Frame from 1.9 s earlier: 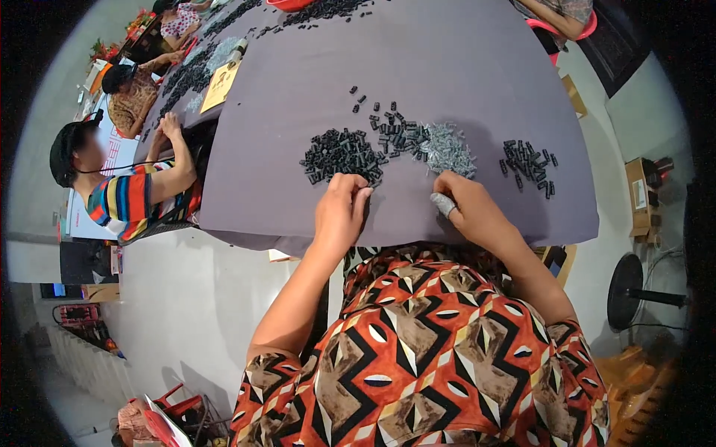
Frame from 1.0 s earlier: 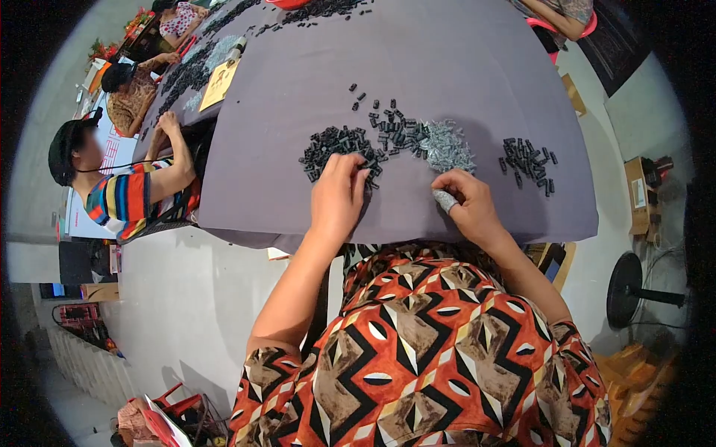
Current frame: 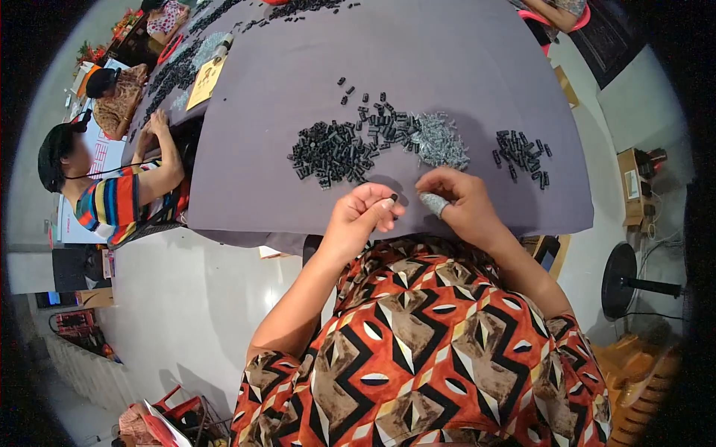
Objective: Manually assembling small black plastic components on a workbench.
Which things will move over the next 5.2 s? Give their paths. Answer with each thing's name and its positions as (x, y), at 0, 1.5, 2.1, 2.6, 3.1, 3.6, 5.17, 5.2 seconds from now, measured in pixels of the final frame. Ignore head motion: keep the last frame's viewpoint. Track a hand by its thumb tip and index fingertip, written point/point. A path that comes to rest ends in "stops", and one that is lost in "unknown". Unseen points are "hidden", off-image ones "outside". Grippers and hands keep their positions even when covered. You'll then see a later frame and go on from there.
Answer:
small black plastic tube: (394, 198) (402, 208) hidden hidden (409, 205) (409, 207) (390, 197) (390, 198)
left hand: (388, 200)/(393, 195) (395, 208)/(397, 200) (403, 221)/(406, 219) (400, 209)/(406, 207) (402, 211)/(411, 210) (401, 209)/(412, 215) (381, 199)/(393, 208) (382, 199)/(394, 208)
right hand: (431, 200)/(422, 187) (412, 213)/(409, 196) (419, 215)/(410, 208) (414, 206)/(404, 196) (414, 204)/(412, 196) (417, 207)/(411, 201) (400, 194)/(394, 188) (401, 196)/(394, 190)

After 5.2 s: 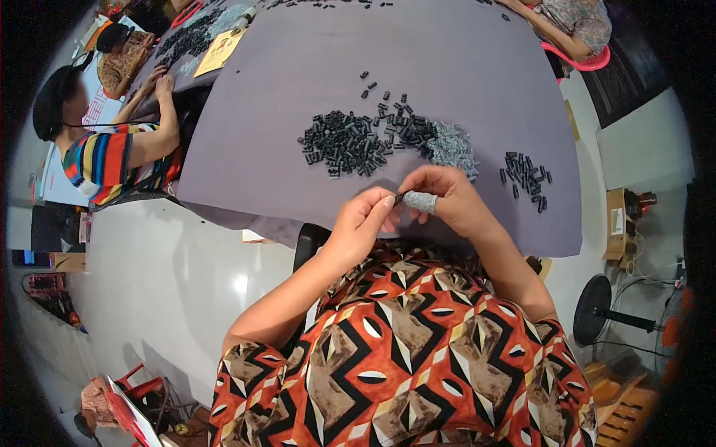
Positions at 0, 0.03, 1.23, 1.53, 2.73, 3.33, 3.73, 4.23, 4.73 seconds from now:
left hand: (389, 198)/(398, 208) (390, 199)/(399, 209) (396, 196)/(406, 207) (395, 199)/(405, 205) (388, 194)/(391, 199) (398, 199)/(403, 203) (398, 199)/(404, 205) (328, 162)/(339, 165) (336, 171)/(332, 159)
right hand: (409, 196)/(404, 189) (410, 199)/(403, 191) (415, 216)/(406, 176) (406, 219)/(404, 186) (382, 216)/(401, 199) (391, 213)/(406, 198) (398, 212)/(405, 199) (459, 190)/(463, 176) (524, 183)/(523, 160)

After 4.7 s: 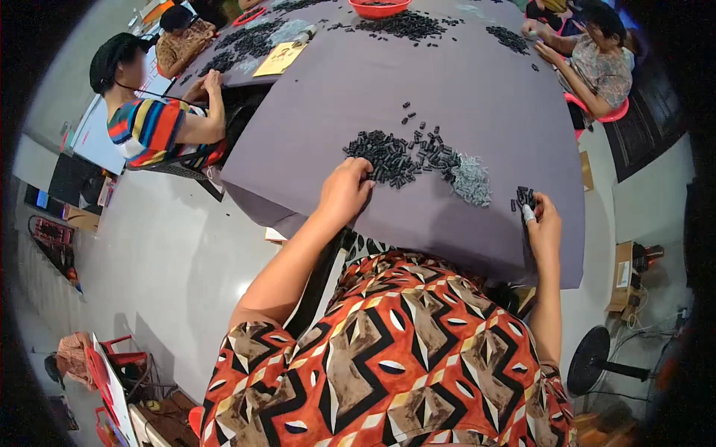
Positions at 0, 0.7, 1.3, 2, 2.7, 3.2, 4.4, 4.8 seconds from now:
small black plastic tube: hidden hidden hidden (427, 175) (421, 198) (426, 211) (417, 233) (410, 222)
left hand: (370, 183)/(369, 172) (373, 186)/(369, 178) (421, 198)/(423, 189) (425, 180)/(420, 174) (416, 202)/(421, 195) (420, 215)/(428, 204) (415, 239)/(421, 227) (408, 241)/(414, 234)
right hand: (535, 218)/(536, 197) (508, 212)/(511, 195) (442, 215)/(439, 198) (432, 215)/(431, 197) (442, 201)/(441, 194) (435, 212)/(436, 202) (431, 237)/(429, 225) (419, 234)/(419, 226)

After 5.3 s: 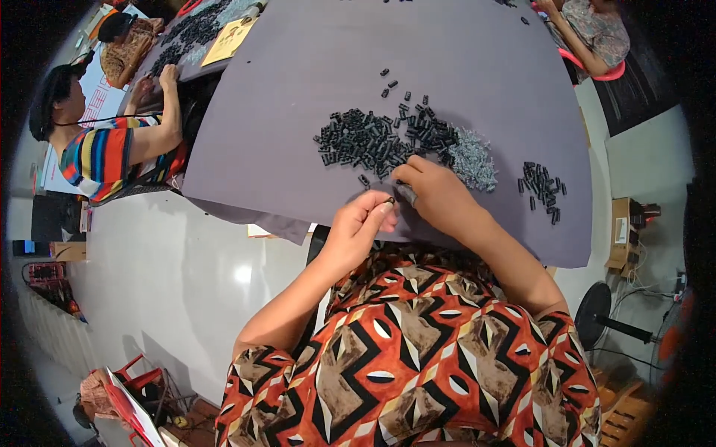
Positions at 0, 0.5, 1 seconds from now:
small black plastic tube: (392, 200) (399, 200) (415, 207)
small black plastic tube: (402, 189) (405, 198) (418, 206)
left hand: (384, 205)/(394, 208) (393, 204)/(401, 207) (407, 209)/(412, 216)
right hand: (414, 191)/(400, 178) (419, 200)/(413, 192) (423, 208)/(417, 200)

